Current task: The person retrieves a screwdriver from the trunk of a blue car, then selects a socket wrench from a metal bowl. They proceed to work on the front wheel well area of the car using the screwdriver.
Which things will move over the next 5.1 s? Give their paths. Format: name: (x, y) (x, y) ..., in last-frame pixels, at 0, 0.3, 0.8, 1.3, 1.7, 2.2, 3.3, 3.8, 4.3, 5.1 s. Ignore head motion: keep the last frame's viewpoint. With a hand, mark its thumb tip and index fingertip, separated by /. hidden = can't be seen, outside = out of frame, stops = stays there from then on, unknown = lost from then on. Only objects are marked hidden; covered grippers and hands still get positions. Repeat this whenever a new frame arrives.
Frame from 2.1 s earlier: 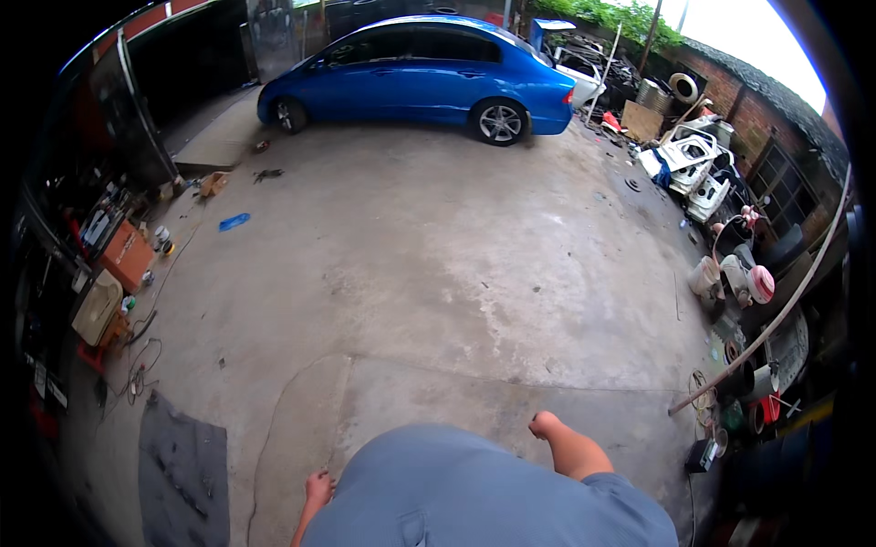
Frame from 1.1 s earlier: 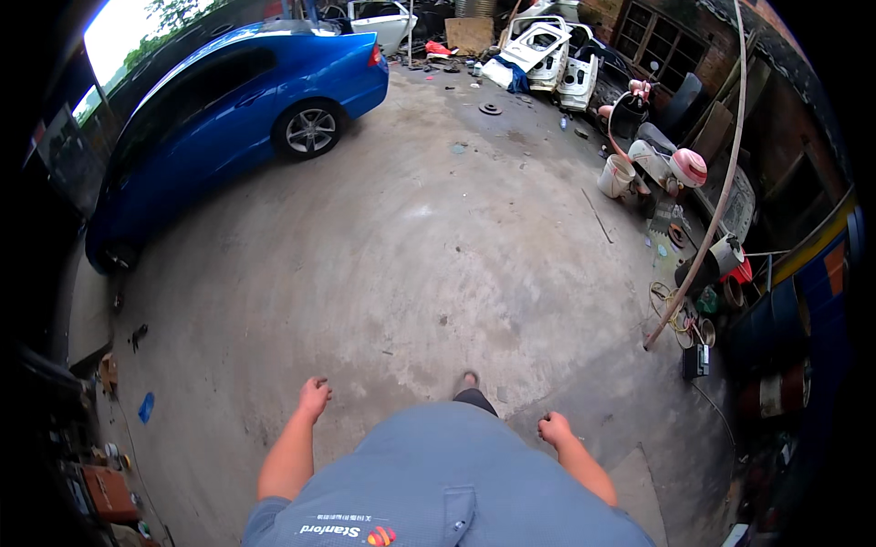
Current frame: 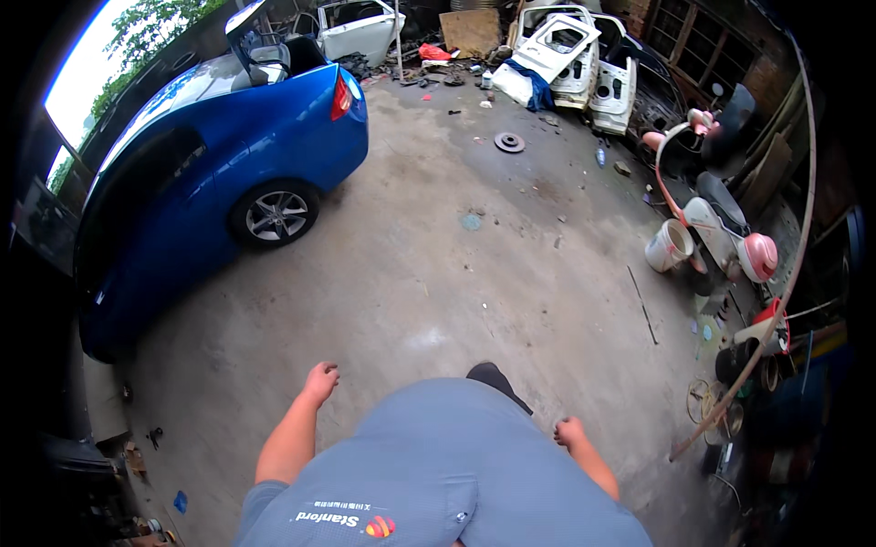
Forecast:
left hand: (339, 384)/(342, 378) (366, 353)/(369, 356) (377, 292)/(379, 299) (364, 151)/(364, 155) (410, 160)/(409, 167) (371, 102)/(371, 106) (384, 88)/(385, 92) (351, 81)/(351, 84) (383, 84)/(384, 87) (390, 70)/(390, 74)
right hand: (561, 427)/(560, 427) (569, 323)/(570, 329) (510, 164)/(510, 167) (514, 147)/(519, 152) (489, 82)/(490, 85) (476, 88)/(477, 90) (429, 50)/(430, 52) (409, 46)/(412, 48) (385, 38)/(386, 40) (364, 48)/(365, 50)

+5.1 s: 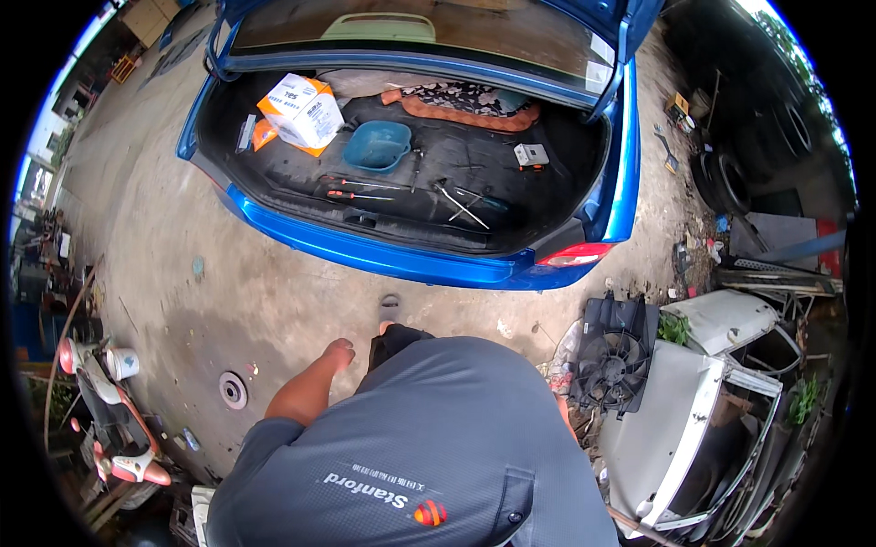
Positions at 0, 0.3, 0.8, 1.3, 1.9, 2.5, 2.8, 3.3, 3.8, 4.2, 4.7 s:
blue-handled screwdriver: (482, 197) (482, 197) (482, 197) (482, 197) (482, 197) (474, 195) (463, 199) (444, 206) (424, 200) (468, 215) (480, 218)
large chrome ratchet wrench: (463, 206) (463, 206) (463, 206) (463, 206) (463, 206) (463, 206) (463, 206) (435, 193) (425, 184) (446, 194) (448, 194)
left hand: (349, 360)/(351, 355) (358, 353)/(360, 349) (357, 324)/(358, 317) (314, 306)/(317, 300) (300, 273)/(304, 272) (275, 297)/(279, 296) (288, 293)/(293, 289) (287, 299)/(291, 297) (293, 294)/(298, 290) (294, 296)/(298, 294) (296, 310)/(298, 307)
right hand: (538, 399)/(541, 397) (544, 417)/(548, 416) (527, 416)/(529, 413) (490, 398)/(494, 397) (440, 302)/(444, 301) (473, 221)/(488, 201) (478, 237)/(482, 226) (451, 229)/(454, 222) (431, 218)/(433, 217) (475, 217)/(479, 214) (517, 182)/(518, 180)

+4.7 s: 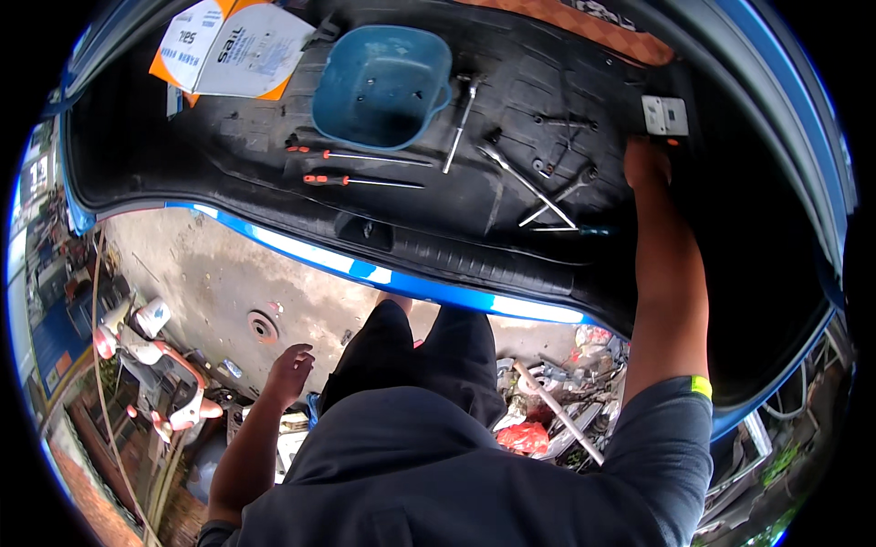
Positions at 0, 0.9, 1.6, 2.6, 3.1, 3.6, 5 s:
black and orange screwdriver: (658, 139) (644, 140) (458, 362) (507, 422) (497, 419) (486, 416) (490, 483)
teal plastic basin: (382, 88) (375, 85) (255, 152) (338, 126) (374, 101) stops
left hand: (307, 363)/(309, 351) (385, 156)/(389, 133) (281, 218)/(277, 217) (352, 187)/(354, 186) (380, 200)/(391, 179) (273, 277)/(271, 275) (467, 369)/(468, 355)
right hand: (634, 151)/(634, 142) (650, 145)/(649, 140) (475, 343)/(469, 345) (490, 428)/(490, 428) (454, 444)/(465, 444) (472, 427)/(485, 425) (483, 483)/(485, 483)

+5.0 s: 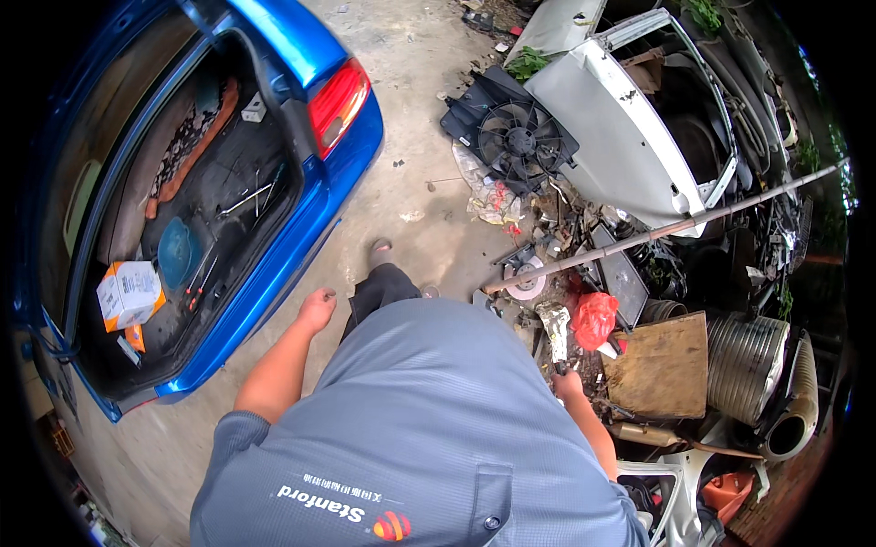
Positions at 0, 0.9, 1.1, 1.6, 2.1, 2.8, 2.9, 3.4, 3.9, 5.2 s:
black and orange screwdriver: (561, 366) (556, 213) (557, 172) (554, 94) (498, 47) (504, 2) outside outside outside hidden
left hand: (332, 301)/(331, 297) (391, 124)/(389, 125) (386, 134)/(382, 136) (391, 79)/(388, 83) (366, 25)/(364, 30) (354, 53)/(354, 58) (372, 38)/(371, 43) (357, 50)/(361, 53) outside outside
right hand: (550, 374)/(558, 373) (551, 215)/(557, 220) (556, 186)/(562, 190) (553, 98)/(560, 102) (497, 47)/(506, 53) (506, 3)/(511, 6) outside outside outside outside

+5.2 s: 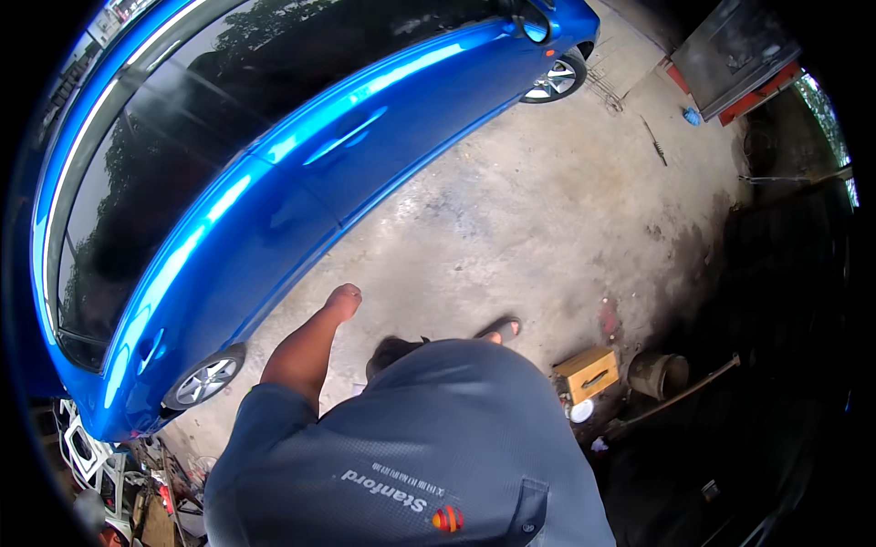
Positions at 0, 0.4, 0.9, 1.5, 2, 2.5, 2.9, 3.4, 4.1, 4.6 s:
black and orange screwdriver: hidden (632, 324) (657, 232) (666, 161) (666, 115) (664, 108) (640, 34) (606, 7) outside outside
left hand: (341, 307)/(341, 312) (458, 318)/(455, 321) (519, 159)/(515, 161) (583, 155)/(578, 157) (565, 115)/(560, 119) (571, 47)/(569, 49) (585, 20)/(581, 23) (547, 3)/(546, 6) outside outside
right hand: (535, 416)/(539, 419) (631, 330)/(632, 335) (651, 315)/(651, 324) (680, 213)/(679, 222) (666, 115)/(669, 120) (662, 104)/(665, 111) (640, 34)/(643, 38) (607, 7)/(609, 10) outside outside

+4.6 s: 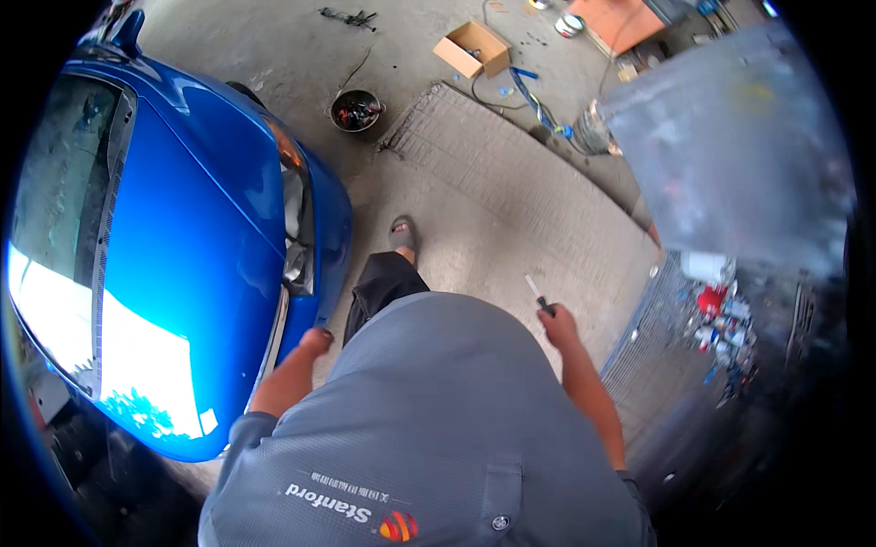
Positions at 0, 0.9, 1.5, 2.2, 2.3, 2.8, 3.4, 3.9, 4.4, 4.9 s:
black and orange screwdriver: (545, 305) (417, 146) (377, 105) stops
blue headlamp with orange strap: (346, 116) (346, 116) (352, 117) (343, 115) (344, 115) (342, 112) (369, 122) (372, 113) (378, 111) (379, 110)
left hand: (328, 339)/(325, 338) (352, 135)/(348, 135) (355, 122)/(350, 116) (352, 122)/(339, 110) (353, 122)/(339, 113) (349, 114)/(335, 113) (370, 125)/(368, 127) (375, 114)/(373, 115) (360, 116)/(363, 104) (355, 128)/(354, 123)
right hand: (540, 312)/(547, 313) (420, 91)/(411, 92) (381, 114)/(383, 110) (373, 111)/(376, 108) (374, 110)/(377, 106) (373, 106)/(377, 106) (381, 120)/(387, 122) (379, 119)/(382, 120) (383, 113)/(387, 115) (385, 112)/(390, 115)

